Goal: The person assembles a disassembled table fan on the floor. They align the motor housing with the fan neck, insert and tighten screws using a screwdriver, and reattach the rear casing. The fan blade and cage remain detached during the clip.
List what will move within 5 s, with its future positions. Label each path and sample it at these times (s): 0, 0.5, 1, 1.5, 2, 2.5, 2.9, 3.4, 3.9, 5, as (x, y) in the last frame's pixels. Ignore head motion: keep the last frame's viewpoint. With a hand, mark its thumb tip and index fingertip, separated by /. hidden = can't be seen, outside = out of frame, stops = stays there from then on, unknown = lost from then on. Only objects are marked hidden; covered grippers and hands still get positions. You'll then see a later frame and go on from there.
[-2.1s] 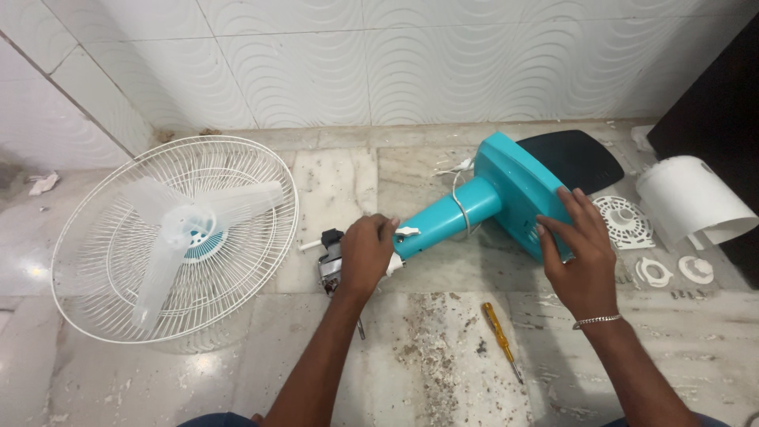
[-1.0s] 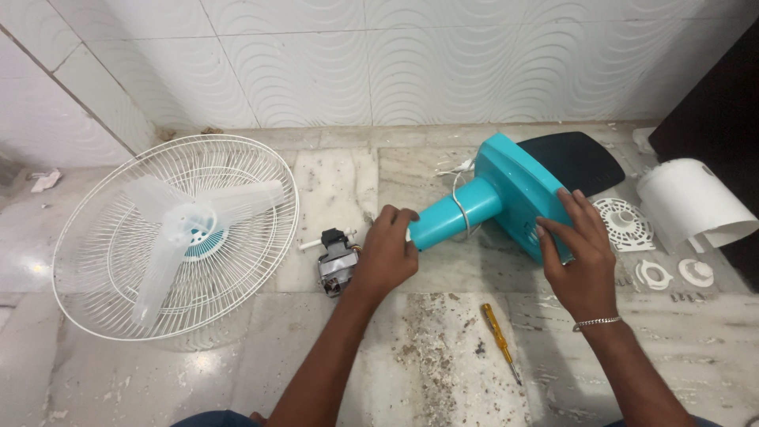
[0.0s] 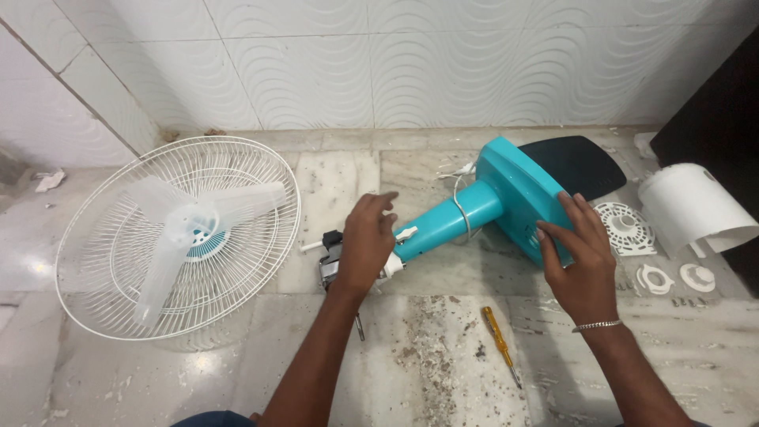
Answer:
left hand: (391, 219)/(396, 197) (377, 229)/(389, 190) (402, 239)/(414, 232) (430, 232)/(395, 238) (423, 231)/(392, 246) (415, 240)/(398, 235) (412, 245)/(395, 232) (410, 243)/(404, 226) (403, 242)/(413, 227) (411, 238)/(398, 217)
right hand: (541, 236)/(539, 226) (540, 236)/(538, 226) (540, 238)/(539, 227) (539, 237)/(538, 227) (538, 237)/(537, 227) (539, 238)/(537, 228) (539, 238)/(538, 229) (549, 231)/(577, 194) stops

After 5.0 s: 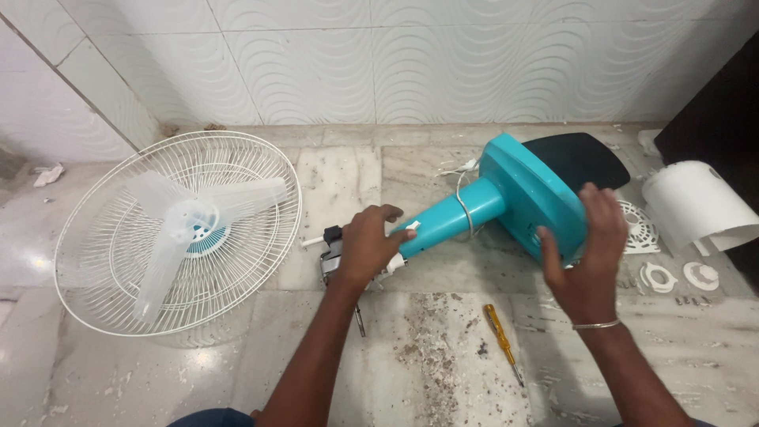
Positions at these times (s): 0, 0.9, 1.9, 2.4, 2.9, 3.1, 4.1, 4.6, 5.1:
metal fan motor with shaft: (333, 262) (333, 262) (344, 263) (349, 268) (354, 265) (353, 262) (340, 266) (355, 265) (348, 268)
left hand: (413, 236)/(399, 214) (408, 245)/(412, 227) (367, 302)/(344, 233) (363, 300)/(355, 261) (367, 291)/(360, 256) (366, 293)/(359, 257) (401, 243)/(413, 227) (391, 244)/(383, 214) (347, 251)/(309, 248)
right hand: (542, 231)/(583, 192) (528, 233)/(549, 193) (543, 223)/(577, 190) (542, 223)/(574, 191) (546, 223)/(578, 192) (546, 223)/(579, 193) (545, 221)/(575, 191) (546, 223)/(579, 190) (544, 236)/(575, 205)

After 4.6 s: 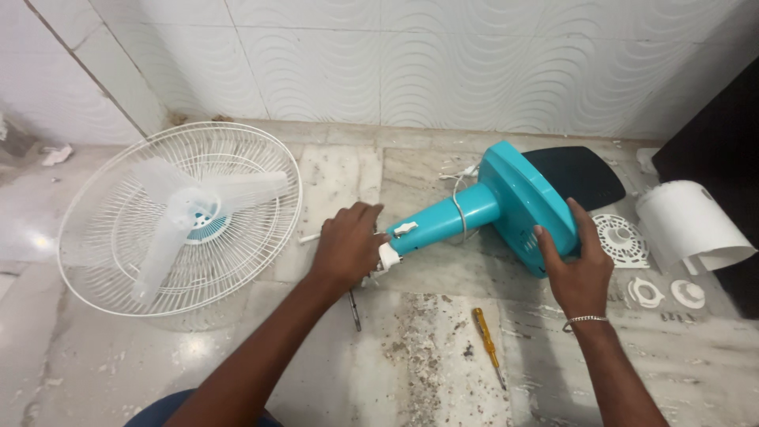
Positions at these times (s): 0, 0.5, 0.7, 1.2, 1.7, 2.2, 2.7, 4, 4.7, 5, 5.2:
teal fan base with neck: (503, 203) (496, 206) (496, 205) (497, 206) (500, 212) (516, 204) (531, 211) (498, 228) (447, 249) (442, 240) (437, 238)
metal fan motor with shaft: (350, 259) (341, 262) (341, 259) (340, 257) (337, 255) (335, 244) (353, 242) (361, 187) (331, 161) stops
left hand: (385, 240)/(380, 210) (342, 244)/(306, 240) (360, 246)/(318, 258) (365, 250)/(323, 256) (358, 255)/(340, 265) (359, 244)/(353, 239) (355, 221)/(325, 247) (327, 220)/(329, 215) (358, 218)/(356, 204) (391, 262)/(371, 224) (393, 236)/(373, 202)
right hand: (537, 230)/(571, 199) (535, 242)/(567, 214) (534, 246)/(567, 215) (530, 254)/(572, 215) (536, 253)/(579, 229) (548, 261)/(599, 244) (560, 263)/(613, 251) (480, 269)/(525, 238) (415, 303)/(467, 255) (397, 310)/(443, 261) (396, 320)/(434, 269)

